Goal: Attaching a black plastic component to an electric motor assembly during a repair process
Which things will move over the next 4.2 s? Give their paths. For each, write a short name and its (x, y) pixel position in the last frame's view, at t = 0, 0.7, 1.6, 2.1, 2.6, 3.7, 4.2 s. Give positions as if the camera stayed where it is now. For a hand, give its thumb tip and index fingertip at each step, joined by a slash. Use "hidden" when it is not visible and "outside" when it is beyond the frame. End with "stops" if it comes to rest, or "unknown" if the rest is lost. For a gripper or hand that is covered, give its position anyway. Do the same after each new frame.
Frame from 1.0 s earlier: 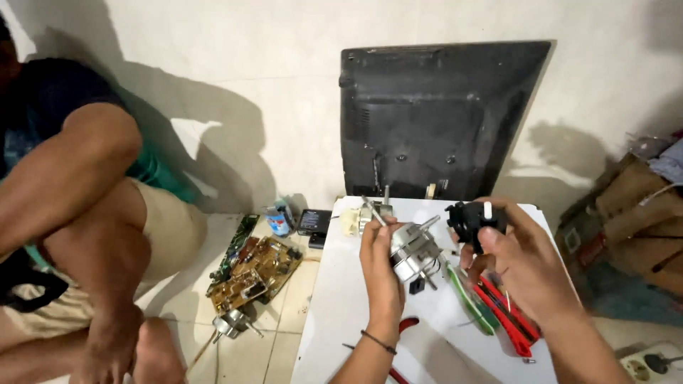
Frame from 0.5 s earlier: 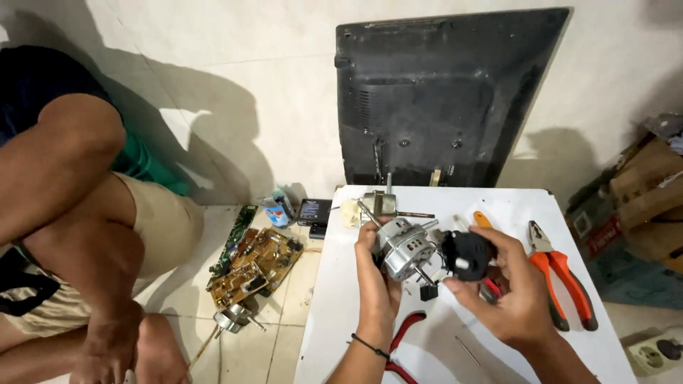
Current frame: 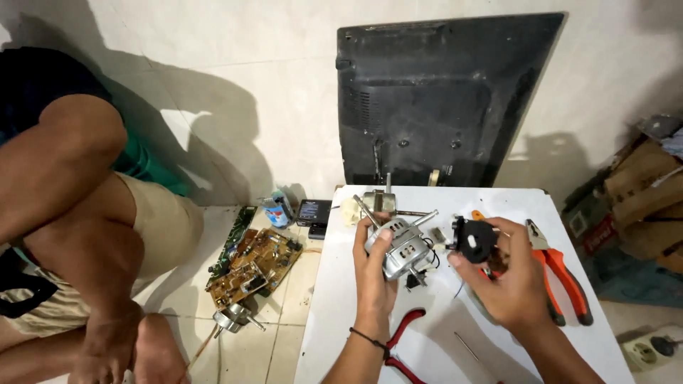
silver electric motor: (401, 250) (401, 257) (400, 246) (415, 253) (421, 258) (425, 260) (435, 266)
black plastic gearbox housing: (473, 239) (476, 233) (448, 252) (478, 256) (476, 255) (479, 260) (484, 244)
left hand: (386, 238)/(386, 217) (383, 249)/(388, 220) (423, 261)/(386, 215) (445, 270)/(407, 224) (450, 276)/(412, 234) (457, 283)/(418, 240) (464, 285)/(428, 241)
right hand: (456, 265)/(484, 227) (491, 240)/(477, 226) (440, 289)/(455, 230) (483, 290)/(476, 228) (496, 285)/(484, 233) (494, 290)/(484, 241) (503, 284)/(506, 242)

